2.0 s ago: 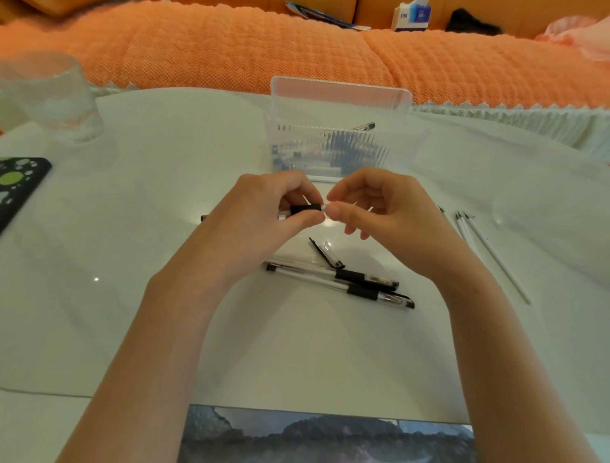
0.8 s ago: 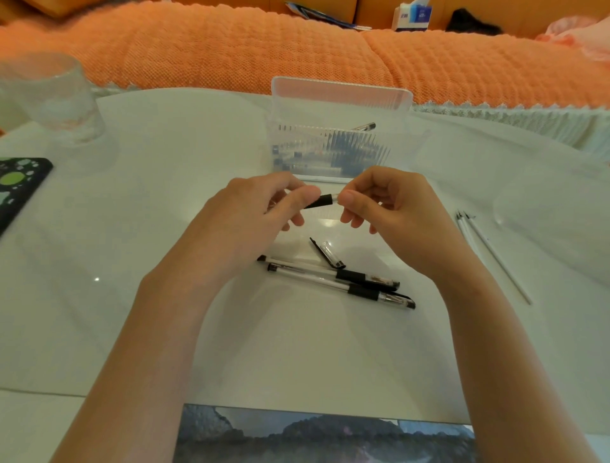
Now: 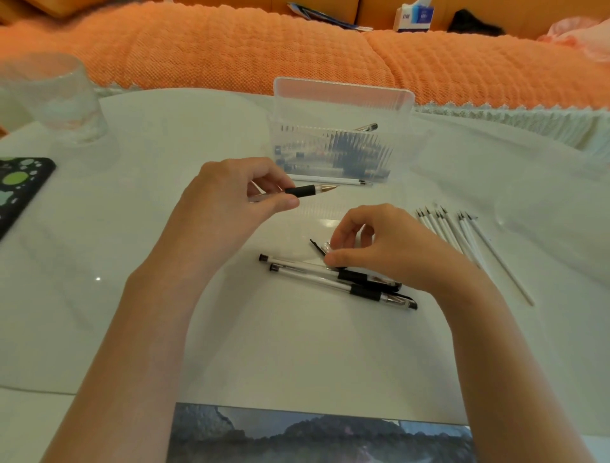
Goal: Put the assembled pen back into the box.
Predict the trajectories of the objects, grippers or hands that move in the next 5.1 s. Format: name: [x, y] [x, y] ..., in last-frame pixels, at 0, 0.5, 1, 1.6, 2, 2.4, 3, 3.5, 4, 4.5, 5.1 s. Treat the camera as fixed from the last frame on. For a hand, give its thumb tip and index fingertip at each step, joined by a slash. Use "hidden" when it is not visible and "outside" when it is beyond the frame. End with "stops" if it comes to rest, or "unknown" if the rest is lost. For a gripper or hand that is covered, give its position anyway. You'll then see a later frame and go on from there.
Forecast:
clear gel pen with black grip: [294, 193] [294, 195] [313, 201] [315, 206] [317, 197] [343, 121] hidden hidden hidden hidden hidden
clear pen cap with black clip: [322, 249] [351, 201] [334, 201] [333, 207] [349, 196] [379, 117] hidden hidden hidden hidden hidden
clear gel pen with black grip: [326, 271] [326, 271] [326, 271] [326, 271] [326, 271] [326, 277] [336, 225] [348, 197] [326, 208] [302, 212] [296, 217]
clear pen cap with black clip: [383, 284] [383, 284] [383, 284] [383, 284] [383, 284] [390, 261] [401, 225] [415, 198] [355, 209] [353, 209] [334, 257]
left hand: [303, 196]/[299, 189] [303, 199]/[301, 191] [311, 201]/[315, 200] [313, 205]/[315, 205] [321, 199]/[321, 194] [341, 120]/[345, 113] [339, 101]/[343, 109] [349, 219]/[355, 187] [345, 216]/[346, 208] [348, 203]/[335, 216] [325, 223]/[319, 210]
right hand: [320, 258]/[331, 250] [358, 200]/[358, 193] [342, 204]/[341, 195] [338, 208]/[338, 201] [353, 254]/[362, 252] [344, 273]/[351, 269] [352, 225]/[358, 224] [367, 193]/[370, 193] [359, 203]/[357, 211] [361, 207]/[359, 208] [335, 232]/[337, 226]

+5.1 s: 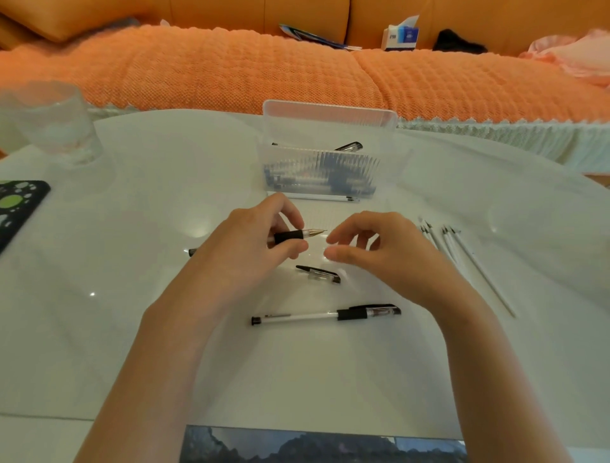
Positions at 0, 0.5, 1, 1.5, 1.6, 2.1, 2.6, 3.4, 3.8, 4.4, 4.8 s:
clear gel pen with black grip: [282, 237] [276, 238] [296, 232] [314, 230] [314, 230] [313, 228] [296, 215] [303, 213] [309, 214] [308, 229] [306, 228]
silver pen tip cone: [314, 232] [318, 236] [326, 231] [329, 229] [329, 229] [336, 224] [331, 238] [323, 258] stops
thin white pen refill: hidden hidden hidden hidden hidden hidden [317, 205] [322, 200] [327, 202] [424, 246] [425, 269]
left hand: [312, 241]/[305, 228] [320, 239]/[315, 238] [318, 236]/[306, 225] [317, 231]/[310, 226] [316, 228]/[311, 228] [309, 225]/[312, 234] [293, 217]/[295, 226] [305, 218]/[303, 222] [313, 221]/[310, 225] [309, 234]/[307, 238] [306, 232]/[304, 236]
right hand: [321, 249]/[324, 243] [318, 238]/[315, 239] [322, 231]/[320, 231] [326, 230]/[322, 228] [327, 230]/[323, 227] [333, 227]/[331, 222] [339, 228]/[340, 234] [331, 203]/[323, 204] [337, 194]/[328, 195] [426, 202]/[418, 204] [414, 219]/[413, 219]

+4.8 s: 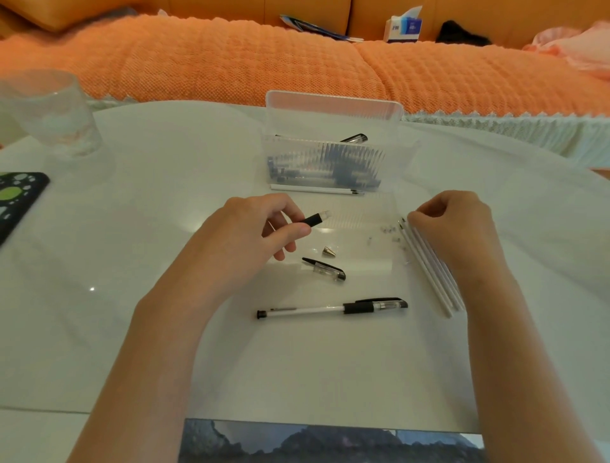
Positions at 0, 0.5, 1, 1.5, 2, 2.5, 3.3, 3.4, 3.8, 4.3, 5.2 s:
clear gel pen with black grip: [312, 221] [304, 218] [302, 217] [284, 198] [258, 185] [260, 189] [252, 203] [255, 210] [280, 217] [275, 219] [265, 222]
thin white pen refill: [315, 189] [315, 189] [319, 198] [321, 169] [322, 183] [323, 188] [325, 204] [319, 210] [310, 212] [308, 212] [303, 215]
left hand: [312, 225]/[310, 229] [304, 222]/[302, 226] [301, 221]/[299, 225] [287, 204]/[283, 205] [262, 192]/[259, 192] [263, 195]/[261, 194] [257, 209]/[257, 202] [262, 218]/[262, 208] [289, 223]/[287, 217] [301, 221]/[313, 207] [304, 215]/[302, 219]
right hand: [420, 213]/[418, 213] [357, 193]/[348, 178] [356, 198]/[353, 190] [370, 185]/[365, 186] [376, 196]/[370, 197] [375, 199]/[369, 199] [381, 207]/[373, 208] [372, 211]/[365, 211] [331, 206]/[323, 198] [324, 210]/[319, 216] [364, 235]/[353, 236]

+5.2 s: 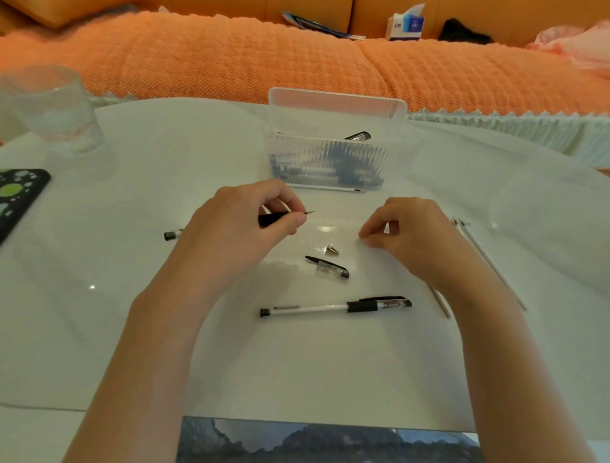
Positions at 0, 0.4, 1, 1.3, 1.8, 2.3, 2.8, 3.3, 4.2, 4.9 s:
clear gel pen with black grip: [269, 220] [268, 220] [271, 218] [272, 220] [282, 222] stops
silver pen tip cone: [332, 250] [332, 250] [328, 247] [331, 213] [314, 220] [313, 218] [311, 223] [316, 221] stops
left hand: [308, 212]/[306, 217] [303, 215]/[306, 215] [303, 219]/[304, 213] [304, 223]/[302, 216] [314, 227]/[313, 216] [313, 226]/[314, 217] [315, 235]/[311, 214] stops
right hand: [368, 233]/[357, 234] [365, 229]/[356, 225] [326, 243]/[326, 243] [329, 215]/[330, 211] [315, 216]/[312, 217] [312, 217]/[310, 218] [311, 219]/[314, 226] [316, 204]/[313, 232] [316, 202]/[313, 218] [317, 204]/[316, 224]

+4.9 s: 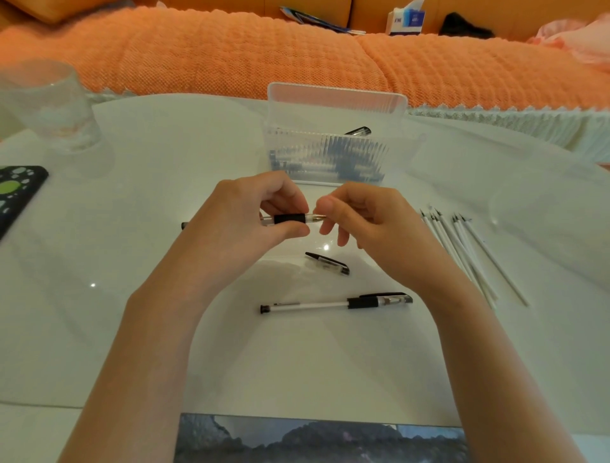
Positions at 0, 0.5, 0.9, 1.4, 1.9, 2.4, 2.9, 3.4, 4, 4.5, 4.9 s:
clear gel pen with black grip: [282, 219] [293, 213] [306, 212] [289, 205] [291, 210] [308, 214] [301, 201] [345, 124] hidden hidden hidden
clear gel pen with black grip: [335, 305] [335, 305] [335, 305] [335, 305] [335, 305] [335, 305] [335, 305] [335, 305] [335, 305] [351, 289] [323, 237]
clear pen cap with black clip: [329, 263] [329, 263] [329, 263] [323, 261] [347, 206] [335, 213] [331, 199] [364, 127] hidden hidden hidden
clear pen cap with black clip: [395, 299] [395, 299] [395, 299] [395, 299] [395, 299] [395, 299] [395, 299] [395, 299] [395, 299] [388, 290] [355, 232]
silver pen tip cone: [317, 218] [318, 213] [322, 212] [319, 202] [320, 208] hidden hidden hidden hidden hidden hidden
left hand: [315, 231]/[311, 213] [317, 216]/[313, 203] [304, 212]/[306, 209] [288, 210]/[291, 199] [288, 211]/[295, 207] [300, 214]/[311, 214] [301, 205]/[307, 197] [334, 123]/[341, 118] [352, 148]/[353, 157] [357, 299]/[350, 284] [332, 243]/[327, 237]
right hand: [317, 199]/[316, 220] [318, 207]/[319, 217] [322, 207]/[325, 218] [322, 266]/[326, 257] [345, 217]/[345, 200] [332, 224]/[330, 212] [343, 213]/[344, 197] [335, 219]/[329, 219] [359, 209]/[347, 212] [356, 217]/[348, 220] [347, 234]/[345, 234]

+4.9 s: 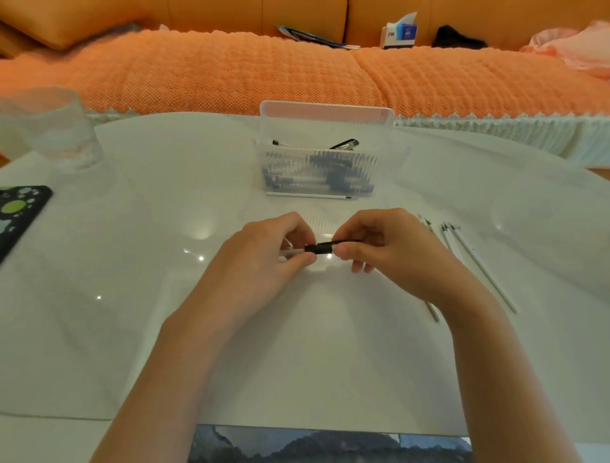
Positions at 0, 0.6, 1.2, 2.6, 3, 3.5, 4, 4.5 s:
clear gel pen with black grip: [311, 249] [297, 247] [287, 247] [310, 237] [295, 229] [288, 218] [295, 213] [300, 215]
clear pen cap with black clip: [343, 243] [337, 236] [341, 230] [324, 266] stops
silver pen tip cone: hidden hidden hidden [327, 233] [336, 226] [319, 238] [303, 251] [303, 251]
thin white pen refill: hidden hidden hidden hidden hidden [320, 209] [321, 201] [336, 192]
left hand: [320, 254]/[315, 249] [336, 241]/[330, 243] [326, 237]/[323, 252] [319, 228]/[316, 242] [315, 240]/[306, 224] [303, 222]/[293, 216] [307, 218]/[297, 210] [310, 222]/[302, 213]
right hand: [335, 245]/[333, 245] [329, 243]/[329, 238] [336, 241]/[335, 231] [323, 236]/[322, 238] [329, 232]/[327, 224] [317, 246]/[318, 250] [325, 206]/[320, 207] [355, 182]/[340, 186]

